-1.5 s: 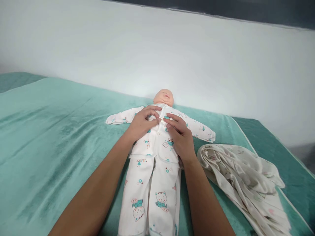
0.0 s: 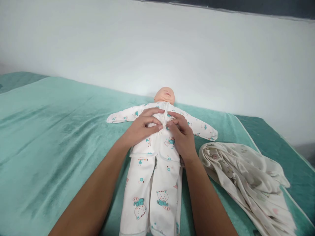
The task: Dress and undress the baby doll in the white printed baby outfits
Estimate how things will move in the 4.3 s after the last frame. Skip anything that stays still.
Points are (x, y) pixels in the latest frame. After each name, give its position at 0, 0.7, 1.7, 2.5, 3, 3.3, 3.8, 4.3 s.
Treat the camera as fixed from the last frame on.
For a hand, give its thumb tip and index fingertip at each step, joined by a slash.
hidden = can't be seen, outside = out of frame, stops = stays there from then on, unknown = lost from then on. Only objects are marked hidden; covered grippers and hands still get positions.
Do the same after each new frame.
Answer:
white printed baby shirt: (161, 129) (161, 129) (160, 130) (179, 124) (134, 121) (138, 131) (135, 125) (140, 127)
baby doll: (158, 149) (158, 149) (158, 149) (158, 149) (158, 149) (158, 149) (155, 148) (164, 153)
left hand: (163, 126)/(162, 130) (162, 133)/(157, 133) (159, 132)/(160, 135) (144, 118)/(143, 118) (122, 109)/(123, 104) (144, 109)/(148, 104) (132, 108)/(134, 107) (128, 109)/(133, 107)
right hand: (170, 122)/(168, 128) (163, 126)/(161, 136) (162, 127)/(159, 137) (198, 124)/(200, 128) (198, 126)/(197, 119) (180, 118)/(175, 109) (161, 104)/(158, 100) (154, 115)/(151, 108)

